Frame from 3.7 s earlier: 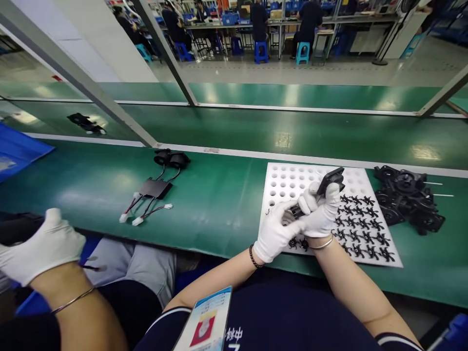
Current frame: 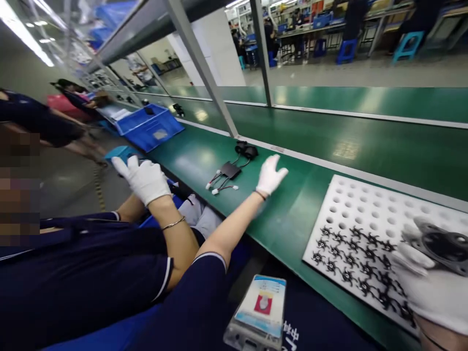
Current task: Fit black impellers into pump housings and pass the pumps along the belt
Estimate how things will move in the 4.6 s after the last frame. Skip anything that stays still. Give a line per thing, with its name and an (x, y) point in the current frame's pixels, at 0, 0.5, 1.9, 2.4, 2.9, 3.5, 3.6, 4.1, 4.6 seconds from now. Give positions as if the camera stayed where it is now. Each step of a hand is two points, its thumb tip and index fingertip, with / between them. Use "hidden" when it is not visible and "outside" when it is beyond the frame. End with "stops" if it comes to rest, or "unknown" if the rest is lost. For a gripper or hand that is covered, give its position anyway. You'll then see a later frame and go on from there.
black pump housing: (443, 246) (346, 200) hidden hidden hidden hidden hidden hidden hidden
black pump with cable: (250, 152) (261, 155) (317, 135) (265, 135) stops
black pump housing: hidden hidden hidden hidden hidden (449, 264) (438, 259) (395, 237) (437, 250)
black impeller: hidden hidden hidden (325, 233) (323, 233) (324, 233) (323, 233) (357, 236) (370, 244)
left hand: (285, 175)/(280, 164) (264, 162)/(260, 151) (321, 141)/(309, 135) (328, 222)/(327, 223) (320, 236)/(322, 231) (318, 231)/(321, 230) (318, 231)/(318, 230) (348, 236)/(345, 225) (367, 271)/(373, 264)
right hand: outside/(441, 221) (361, 185)/(343, 182) (467, 138)/(459, 148) unknown

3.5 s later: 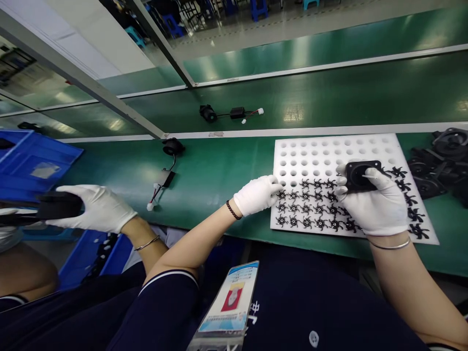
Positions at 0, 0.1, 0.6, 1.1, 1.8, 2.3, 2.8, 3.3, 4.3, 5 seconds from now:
black pump housing: (362, 175) (356, 175) (327, 172) (350, 169) (333, 163) (341, 160) (328, 171) (330, 176) (334, 185) (329, 172)
black impeller: (282, 194) (281, 194) (300, 184) (312, 186) (317, 204) (299, 192) (294, 191) (293, 192) (301, 190) hidden
left hand: (276, 194)/(279, 192) (277, 194)/(278, 193) (293, 187)/(290, 179) (314, 209)/(318, 201) (312, 197)/(314, 198) (295, 186)/(298, 181) (306, 198)/(291, 169) (295, 197)/(285, 164) (315, 200)/(308, 168) (301, 216)/(299, 181)
right hand: (364, 170)/(356, 165) (358, 171)/(351, 166) (343, 163)/(325, 161) (371, 154)/(343, 168) (351, 147)/(319, 163) (344, 152)/(332, 150) (368, 161)/(333, 155) unknown

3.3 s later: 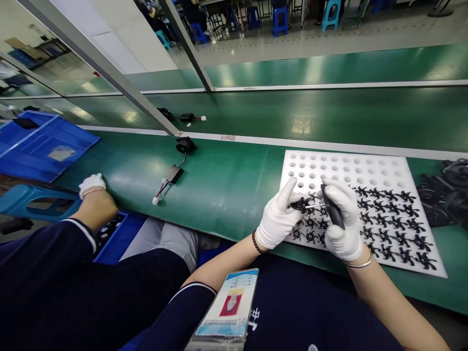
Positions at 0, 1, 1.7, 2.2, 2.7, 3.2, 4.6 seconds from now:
black pump housing: (341, 194) (344, 204) (337, 189) (313, 179) (288, 167) (242, 171) hidden
black impeller: (301, 205) (310, 204) hidden hidden hidden hidden hidden
black pump with cable: (186, 145) (186, 145) (186, 145) (186, 142) (189, 147) (221, 171) (209, 164)
left hand: (302, 210)/(295, 176) (323, 216)/(319, 183) (308, 230)/(308, 194) (196, 148)/(176, 137) (174, 132)/(194, 136) (223, 169)/(239, 155) (221, 188)/(198, 145)

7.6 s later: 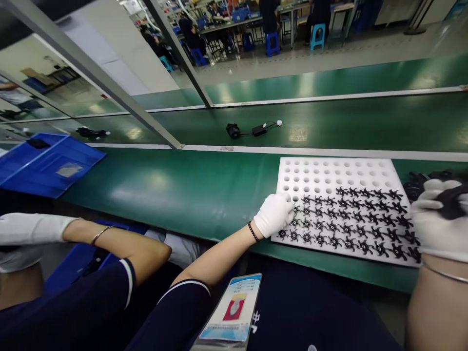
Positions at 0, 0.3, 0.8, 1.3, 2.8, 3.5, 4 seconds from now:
black pump housing: hidden (377, 190) (355, 194) (356, 189) (340, 183) (330, 193) (318, 205)
black impeller: (294, 209) (295, 203) (297, 207) (315, 218) (305, 209) (292, 206) (301, 209)
left hand: (291, 211)/(288, 214) (292, 205)/(290, 208) (292, 208)/(292, 214) (330, 236)/(319, 207) (307, 218)/(302, 202) (304, 214)/(290, 184) (306, 218)/(308, 200)

